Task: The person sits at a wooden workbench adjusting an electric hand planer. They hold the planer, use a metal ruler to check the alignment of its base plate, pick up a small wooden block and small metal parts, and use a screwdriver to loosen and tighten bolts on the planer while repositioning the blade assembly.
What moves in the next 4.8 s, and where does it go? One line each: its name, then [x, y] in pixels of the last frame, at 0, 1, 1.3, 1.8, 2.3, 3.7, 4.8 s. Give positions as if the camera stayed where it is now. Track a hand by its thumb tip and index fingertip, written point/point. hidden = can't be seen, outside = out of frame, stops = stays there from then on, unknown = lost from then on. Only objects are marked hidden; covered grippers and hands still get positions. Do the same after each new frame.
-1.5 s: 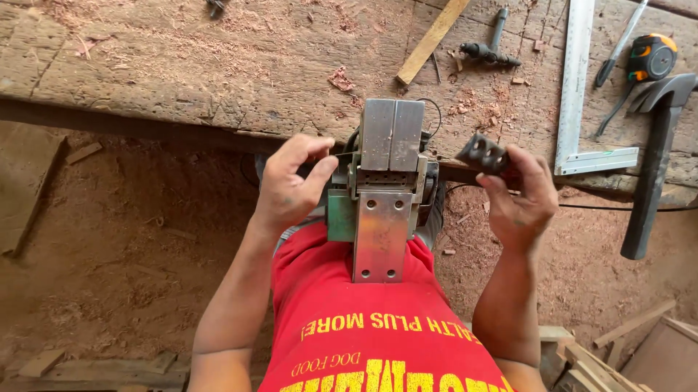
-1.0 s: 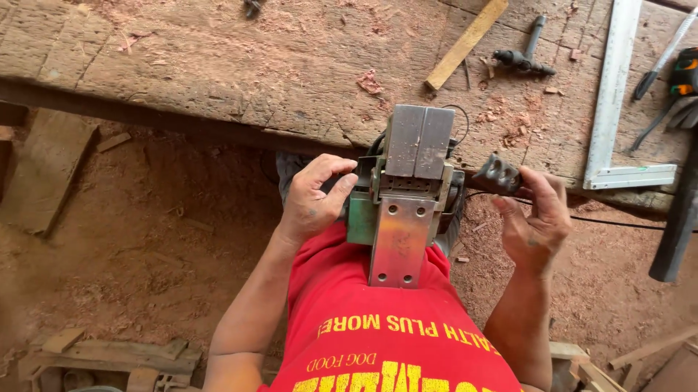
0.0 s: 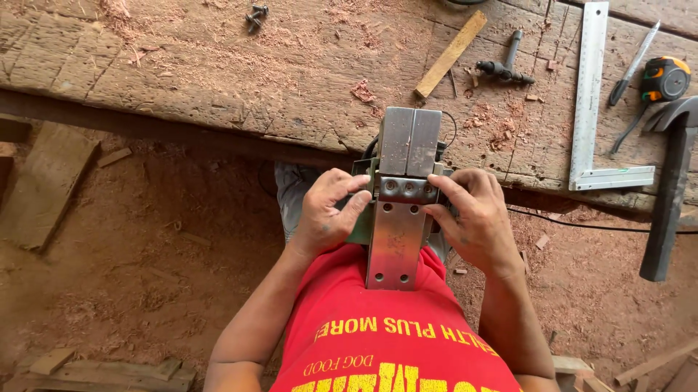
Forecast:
left hand: [366, 196]/[364, 180] [381, 217]/[378, 183] [381, 217]/[377, 183] [385, 218]/[378, 180] [385, 200]/[361, 157] [388, 171]/[385, 129] [393, 181]/[389, 143]
right hand: [427, 211]/[435, 178] [428, 194]/[436, 178] [422, 196]/[428, 180] [421, 203]/[420, 180] [417, 200]/[417, 179] [279, 20]/[289, 25] [520, 121]/[520, 100]

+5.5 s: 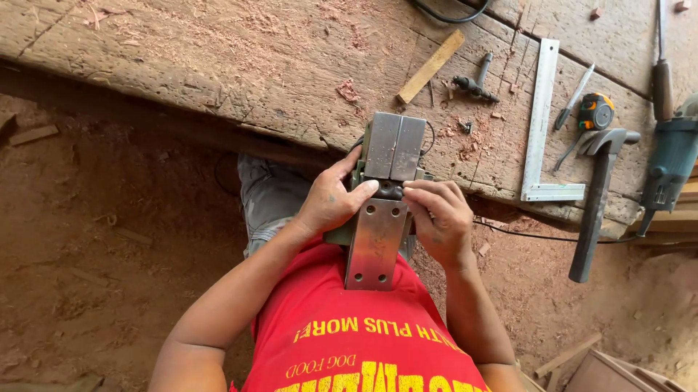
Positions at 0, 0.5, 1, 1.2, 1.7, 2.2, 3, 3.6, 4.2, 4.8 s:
small dark bolt: [399, 191] [394, 190] [388, 189] [386, 188] [384, 187] [385, 187] [389, 182] stops
small dark bolt: [466, 126] [466, 126] [466, 126] [466, 126] [466, 126] [466, 126] [466, 126] [432, 175] [403, 183] [403, 181]
right hand: [408, 197]/[410, 190] [389, 194]/[388, 182] [385, 196]/[386, 186] [378, 197]/[395, 181] [378, 193]/[394, 186] [380, 193]/[394, 190] [484, 133]/[482, 119] [442, 174]/[447, 167] [405, 195]/[402, 185] [400, 190]/[414, 179]

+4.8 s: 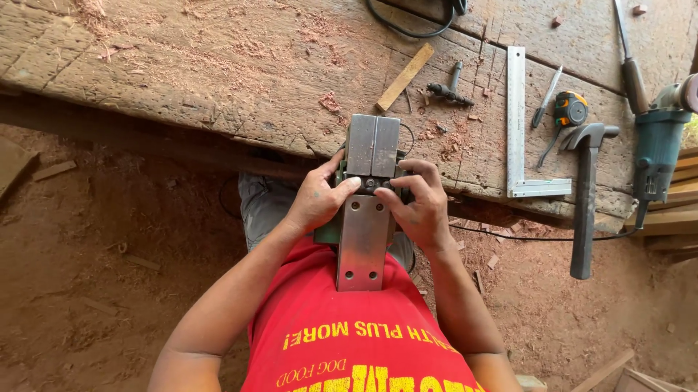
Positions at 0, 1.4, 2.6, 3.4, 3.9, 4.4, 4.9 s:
small dark bolt: [441, 128] [441, 128] [441, 128] [412, 134] [346, 178] stops
left hand: [355, 182]/[349, 148] [354, 181]/[349, 148] [354, 181]/[349, 147] [340, 173]/[346, 143] [344, 183]/[349, 145] [344, 176]/[351, 144] [341, 175]/[349, 143]
right hand: [382, 192]/[394, 181] [379, 193]/[393, 177] [385, 189]/[388, 179] [419, 139]/[421, 134] [358, 187]/[354, 179] [355, 188]/[350, 177] [350, 188]/[351, 170]

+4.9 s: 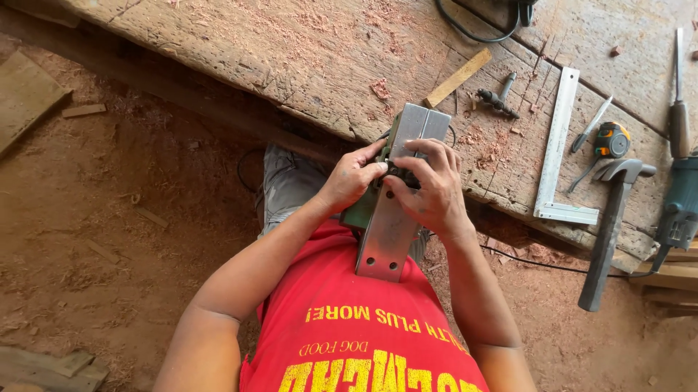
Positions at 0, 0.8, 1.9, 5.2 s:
green electric hand planer: [401, 191] [408, 190] [424, 206] hidden
dark three-hole blade clamp plate: [404, 175] [413, 174] [432, 187] hidden
left hand: [383, 168]/[396, 139] [375, 162]/[379, 144] [419, 184]/[413, 166] unknown
right hand: [393, 181]/[399, 163] [406, 177]/[418, 167] [446, 194]/[456, 191] [433, 145]/[439, 123]

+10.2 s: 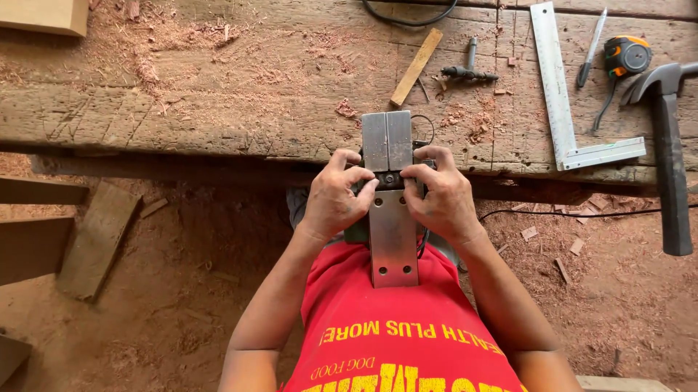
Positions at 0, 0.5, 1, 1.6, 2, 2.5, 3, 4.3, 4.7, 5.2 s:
right hand: [408, 182]/[407, 173] [405, 183]/[412, 175] [407, 183]/[409, 176] [405, 184]/[409, 176] [406, 185]/[408, 177] [406, 181]/[409, 176] [406, 181]/[407, 174] [406, 182]/[406, 175] [406, 181]/[410, 177] [391, 187]/[395, 178]

